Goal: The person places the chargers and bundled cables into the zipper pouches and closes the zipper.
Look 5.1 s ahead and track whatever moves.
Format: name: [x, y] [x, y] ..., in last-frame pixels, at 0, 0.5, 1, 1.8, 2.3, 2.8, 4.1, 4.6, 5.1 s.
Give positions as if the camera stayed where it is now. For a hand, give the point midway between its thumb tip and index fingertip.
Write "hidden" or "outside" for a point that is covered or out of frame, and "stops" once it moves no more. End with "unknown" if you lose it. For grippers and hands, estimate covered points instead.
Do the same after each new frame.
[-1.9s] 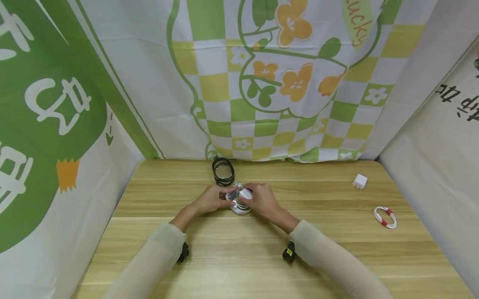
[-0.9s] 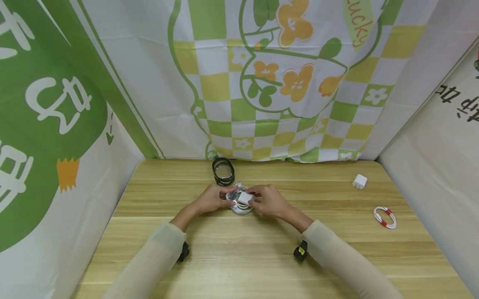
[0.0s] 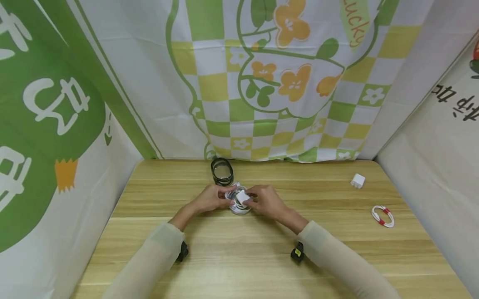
round clear zipper pouch with white trim: [239, 199] [239, 199] [240, 200] [240, 200] [240, 199] [241, 200] [248, 202] stops
left hand: [230, 194] [231, 193] [233, 191] [232, 185] [233, 183] [233, 187] [234, 197] [234, 194] [238, 189]
right hand: [237, 197] [237, 197] [239, 196] [241, 190] [238, 194] [242, 195] [244, 188] [244, 187] [251, 194]

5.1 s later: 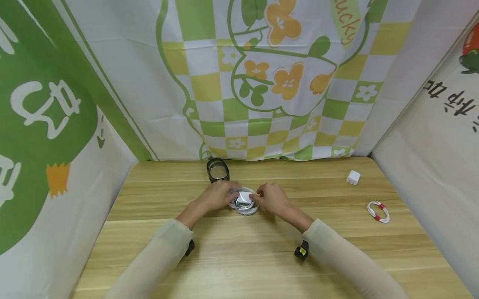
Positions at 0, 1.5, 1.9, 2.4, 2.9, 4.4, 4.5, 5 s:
left hand: [234, 189] [233, 189] [238, 190] [243, 195] stops
right hand: [247, 194] [245, 188] [249, 188] [253, 199] [249, 206] stops

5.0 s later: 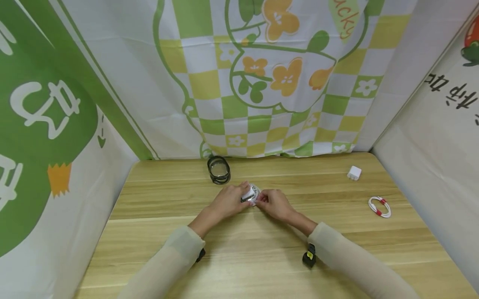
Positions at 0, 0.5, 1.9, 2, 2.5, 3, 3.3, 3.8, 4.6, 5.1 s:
right hand: [250, 202] [254, 196] [251, 200] [250, 200] [251, 201] [253, 197] [254, 194] [253, 189] [253, 192] [252, 198]

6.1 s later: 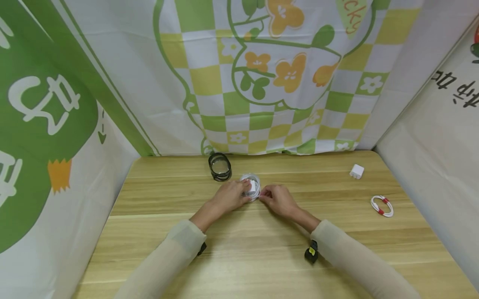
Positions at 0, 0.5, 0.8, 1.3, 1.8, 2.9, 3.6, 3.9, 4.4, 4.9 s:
right hand: [253, 197] [255, 193] [257, 189] [256, 186] [256, 189] [252, 196] [253, 194] [254, 193] [256, 192] [260, 188]

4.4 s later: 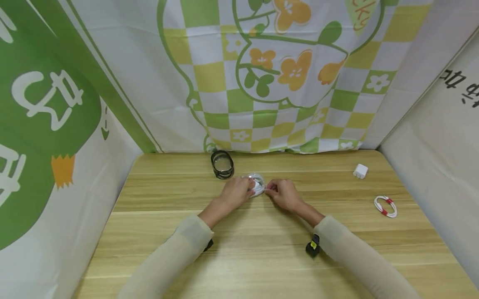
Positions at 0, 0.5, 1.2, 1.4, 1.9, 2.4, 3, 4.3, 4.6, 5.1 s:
right hand: [259, 190] [263, 187] [261, 190] [258, 193] [257, 195] [260, 191] [260, 185] [257, 194] [256, 198] [255, 200]

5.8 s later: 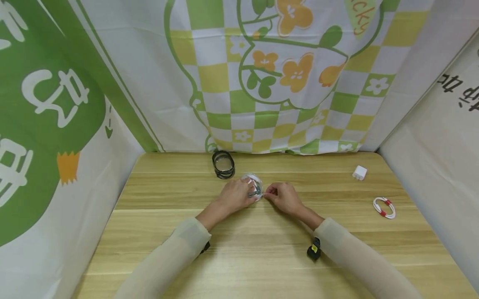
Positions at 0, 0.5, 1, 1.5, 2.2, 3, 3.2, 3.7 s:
left hand: [248, 194] [247, 194] [248, 193] [249, 197] [248, 189] [226, 158] [225, 156] [223, 153]
right hand: [258, 194] [257, 194] [258, 194] [258, 197] [262, 197] [285, 186] [294, 185] [318, 185]

